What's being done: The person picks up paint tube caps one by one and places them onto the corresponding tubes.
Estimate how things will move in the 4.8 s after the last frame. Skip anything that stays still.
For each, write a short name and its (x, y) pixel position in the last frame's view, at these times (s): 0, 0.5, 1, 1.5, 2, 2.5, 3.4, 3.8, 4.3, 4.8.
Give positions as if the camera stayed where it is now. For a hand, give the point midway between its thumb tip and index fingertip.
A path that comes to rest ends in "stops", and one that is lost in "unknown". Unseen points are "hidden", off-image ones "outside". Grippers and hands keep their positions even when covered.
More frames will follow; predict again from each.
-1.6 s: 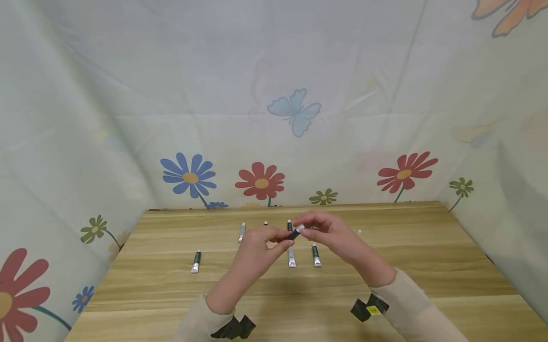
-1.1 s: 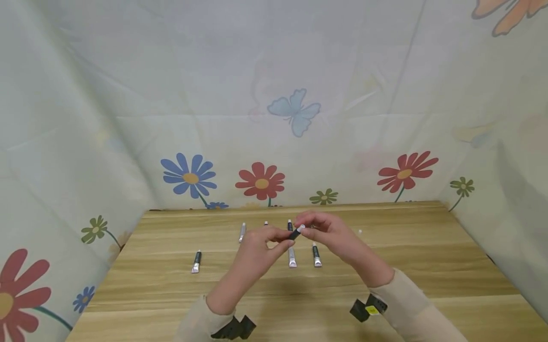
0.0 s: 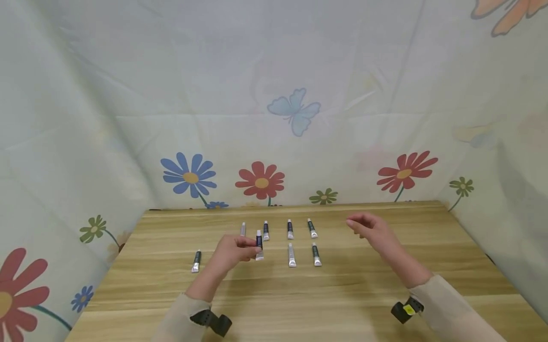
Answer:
dark blue paint tube: (259, 246) (262, 256) stops
dark green paint tube: (197, 261) (197, 261) (197, 261) (197, 261) (197, 261) (197, 261) (196, 261) (196, 260) (202, 257) (230, 242)
small white tube cap: (259, 233) (263, 244) stops
small white tube cap: (359, 231) (359, 231) (359, 231) (359, 231) (359, 231) (363, 229) (359, 215) (345, 220) (322, 227) (305, 234)
left hand: (256, 245) (257, 255) (260, 257) (260, 258) (260, 258) (246, 256) (193, 255) (193, 259) (199, 256) (227, 243)
right hand: (339, 218) (356, 223) (360, 228) (354, 229) (353, 231) (357, 228) (352, 215) (336, 220) (315, 227) (299, 235)

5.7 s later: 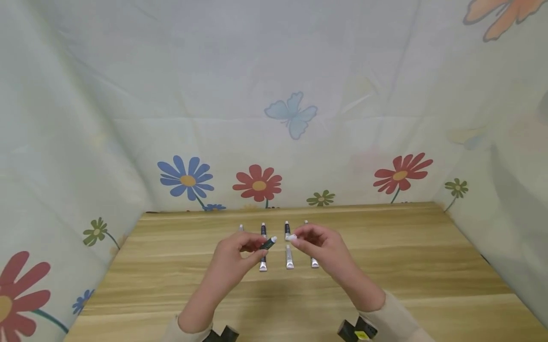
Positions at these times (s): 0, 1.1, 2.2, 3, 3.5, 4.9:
dark green paint tube: (266, 245) (279, 246) (281, 249) (281, 251) (280, 250) (231, 253)
small white tube cap: (293, 237) (290, 239) (291, 244) (291, 246) (289, 244) (232, 240)
left hand: (263, 245) (274, 247) (276, 250) (276, 252) (276, 250) (228, 251)
right hand: (286, 239) (281, 238) (285, 243) (283, 245) (281, 242) (334, 235)

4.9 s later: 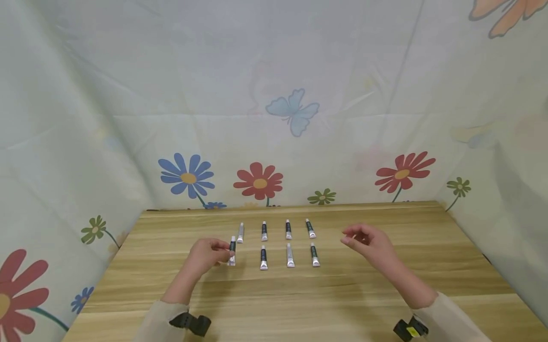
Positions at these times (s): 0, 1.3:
right hand: (335, 234) (344, 246)

